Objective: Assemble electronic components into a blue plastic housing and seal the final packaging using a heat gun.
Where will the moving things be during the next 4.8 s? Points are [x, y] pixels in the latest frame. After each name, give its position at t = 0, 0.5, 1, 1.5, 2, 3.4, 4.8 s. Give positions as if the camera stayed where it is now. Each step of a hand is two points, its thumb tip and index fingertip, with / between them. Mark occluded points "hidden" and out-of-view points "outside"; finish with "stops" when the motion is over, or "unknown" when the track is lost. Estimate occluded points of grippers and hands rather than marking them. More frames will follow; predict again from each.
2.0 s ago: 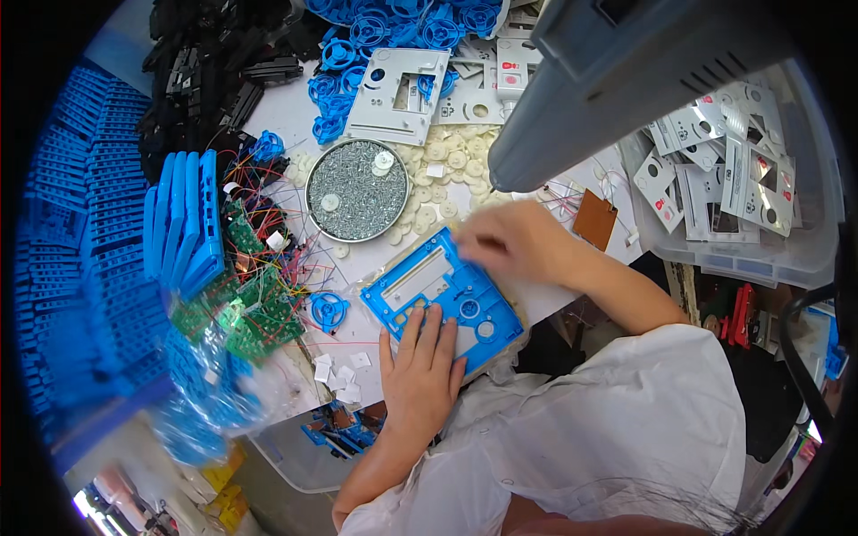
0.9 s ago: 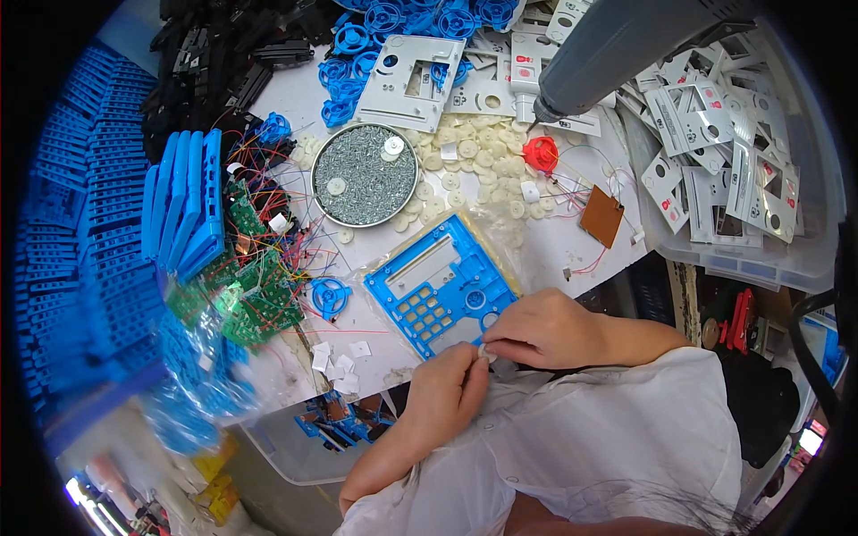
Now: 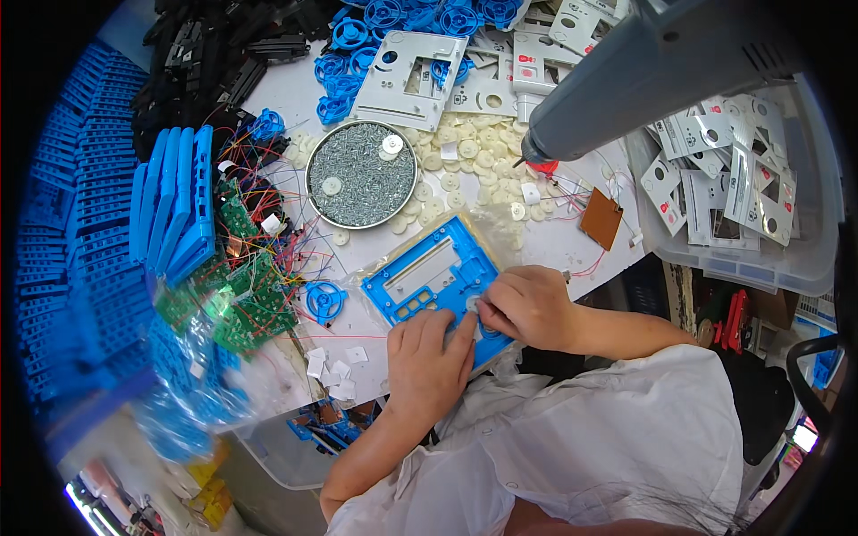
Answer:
grey electric screwdriver: [646, 74] [646, 74] [646, 74] [646, 74] [646, 74] [665, 121] [660, 296]
left hand: [468, 346]/[472, 317] [468, 345]/[474, 313] [463, 346]/[472, 313] [460, 344]/[470, 315] [458, 340]/[467, 312] [359, 178]/[347, 180] [471, 317]/[469, 308]
right hand: [483, 305]/[499, 305] [497, 304]/[502, 299] [502, 330]/[490, 309] [513, 340]/[485, 304] [515, 340]/[484, 298] [554, 227]/[511, 111] [545, 378]/[509, 321]

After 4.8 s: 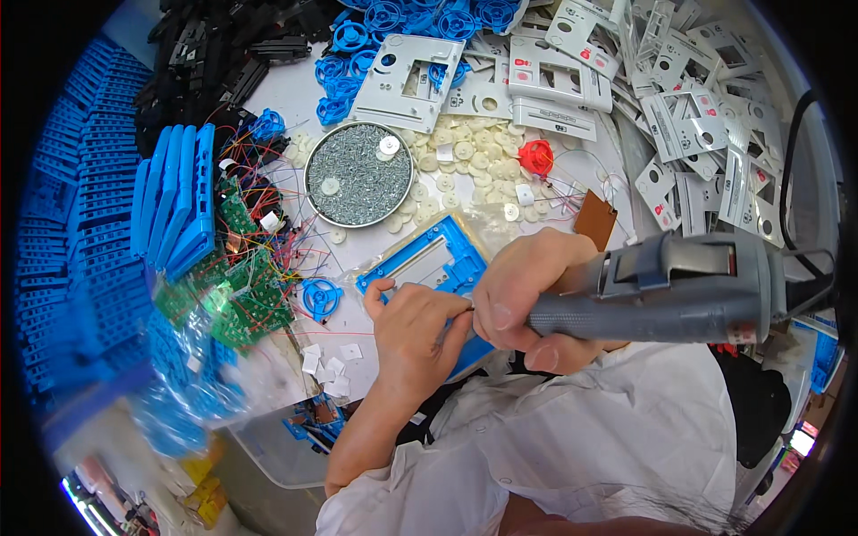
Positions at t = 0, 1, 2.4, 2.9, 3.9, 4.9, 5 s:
grey electric screwdriver: [650, 295] [584, 324] [590, 303] [621, 292] [638, 73] stops
brown and green circuit board with wires: [244, 319] [244, 319] [244, 319] [244, 319] [244, 318] [167, 351] [177, 320]
left hand: [465, 315]/[463, 306] [467, 313]/[460, 303] [474, 347]/[467, 323] [471, 346]/[470, 324] [247, 339]/[249, 353] [148, 365]/[163, 374] [158, 342]/[173, 352]
right hand: [534, 371]/[497, 314] [485, 350]/[477, 319] [500, 350]/[471, 314] [528, 323]/[499, 274] [634, 158]/[687, 108] [479, 285]/[468, 285] [472, 301]/[455, 307]

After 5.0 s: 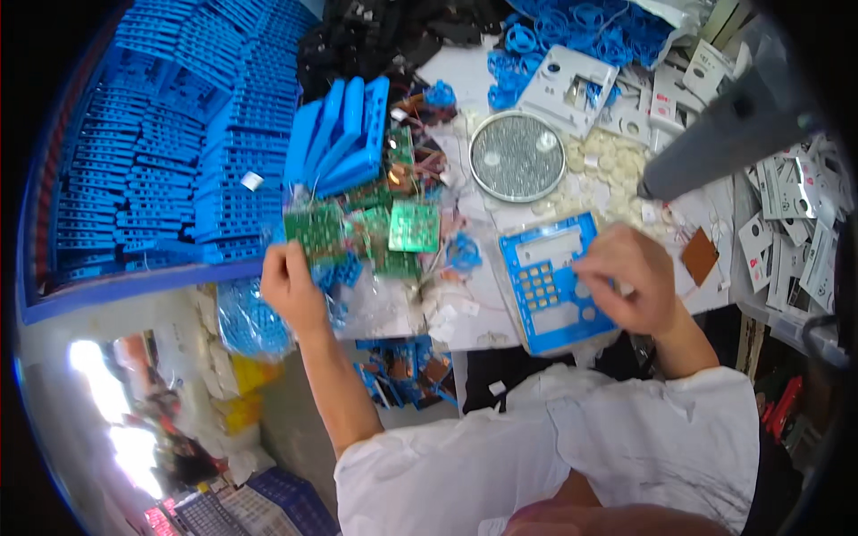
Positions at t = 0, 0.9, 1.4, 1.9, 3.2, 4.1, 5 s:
brown and green circuit board with wires: [315, 233] [531, 262] [481, 265] [453, 283] [572, 326] [528, 187] [479, 192]
blue button keypad: hidden hidden hidden hidden hidden [342, 273] [373, 293]
left hand: [289, 246]/[301, 258] [461, 306]/[459, 294] [463, 282]/[454, 245] [426, 291]/[440, 262] [545, 375]/[550, 331] [343, 291]/[333, 290] [349, 300]/[354, 302]
right hand: [587, 284]/[576, 280] [537, 244]/[508, 266] [522, 293]/[508, 277] [529, 287]/[518, 268] [591, 333]/[592, 314] [548, 195]/[542, 179] [507, 274]/[488, 247]

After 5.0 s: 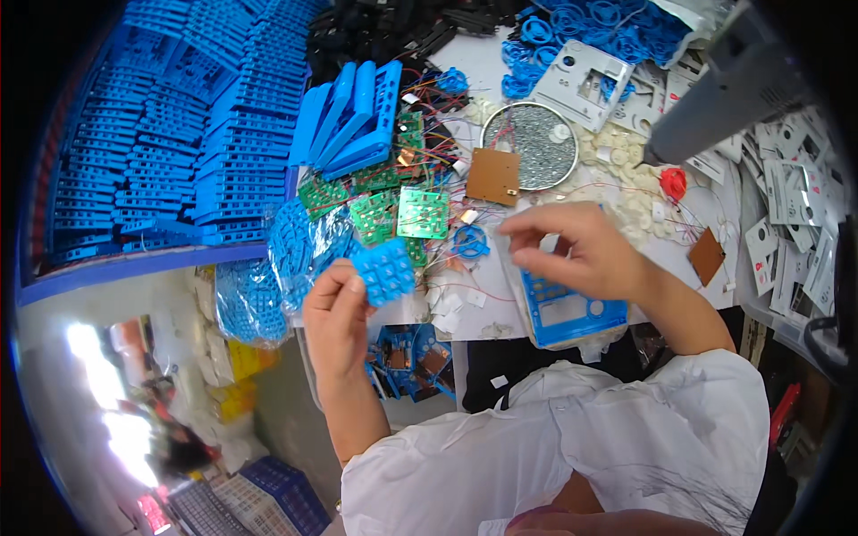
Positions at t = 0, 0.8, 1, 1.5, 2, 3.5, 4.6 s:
brown and green circuit board with wires: [493, 176] [493, 176] [493, 176] [493, 176] [493, 176] [469, 180] [498, 232]
blue button keypad: [383, 272] [549, 293] [543, 291] [539, 294] [550, 276] stops
left hand: [357, 279]/[362, 281] [507, 318]/[512, 306] [520, 327]/[527, 313] [522, 325]/[533, 313] [524, 325]/[540, 307] [455, 200]/[473, 173] [489, 247]/[503, 224]
right hand: [523, 257]/[505, 229] [543, 294]/[528, 282] [535, 285]/[524, 275] [542, 285]/[536, 278] [582, 324]/[567, 302] [561, 179]/[560, 154] [640, 291]/[643, 225]

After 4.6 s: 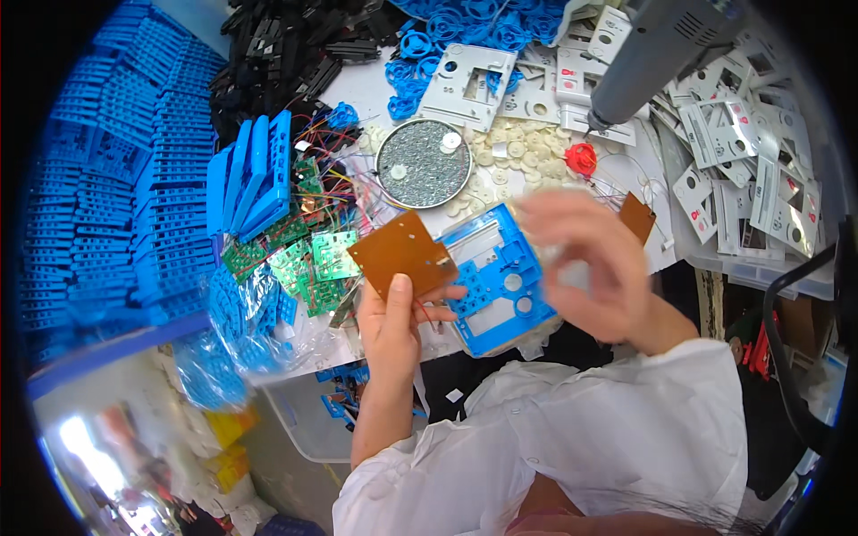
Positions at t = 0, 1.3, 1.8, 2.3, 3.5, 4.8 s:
brown and green circuit board with wires: [402, 259] [471, 286] [473, 288] [472, 286] stops
left hand: [395, 275]/[408, 248] [483, 385]/[475, 327] [483, 394]/[477, 338] [473, 365]/[456, 321] [477, 353]/[479, 312] [438, 264]/[432, 247]
right hand: [546, 288]/[532, 221] [488, 285]/[488, 263] [489, 283]/[485, 262] [483, 281]/[484, 258] [515, 298]/[498, 288] [595, 210]/[631, 146]

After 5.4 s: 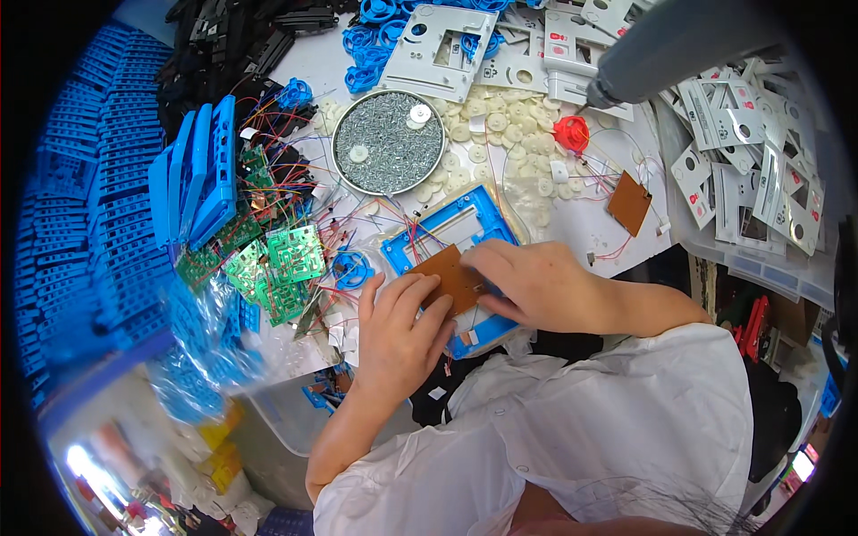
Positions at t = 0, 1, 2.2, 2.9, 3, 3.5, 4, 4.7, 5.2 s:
brown and green circuit board with wires: [446, 280] [456, 244] [554, 312] [502, 266] [501, 267] [558, 355] [447, 287] [446, 285] [445, 280]
blue button keypad: hidden [437, 295] [438, 280] [436, 278] [435, 277] [442, 282] hidden hidden hidden
left hand: [444, 328]/[447, 302] [411, 338]/[413, 325] [460, 338]/[469, 303] [455, 332]/[466, 302] [453, 332]/[465, 303] [444, 343]/[457, 319] [470, 401]/[472, 335] [459, 400]/[456, 349] [475, 356]/[463, 306]
right hand: [492, 304]/[471, 263] [479, 242]/[472, 221] [576, 300]/[541, 277] [523, 260]/[506, 232] [521, 260]/[505, 234] [578, 336]/[540, 313] [471, 286]/[472, 264] [469, 279]/[477, 257] [466, 280]/[467, 250]

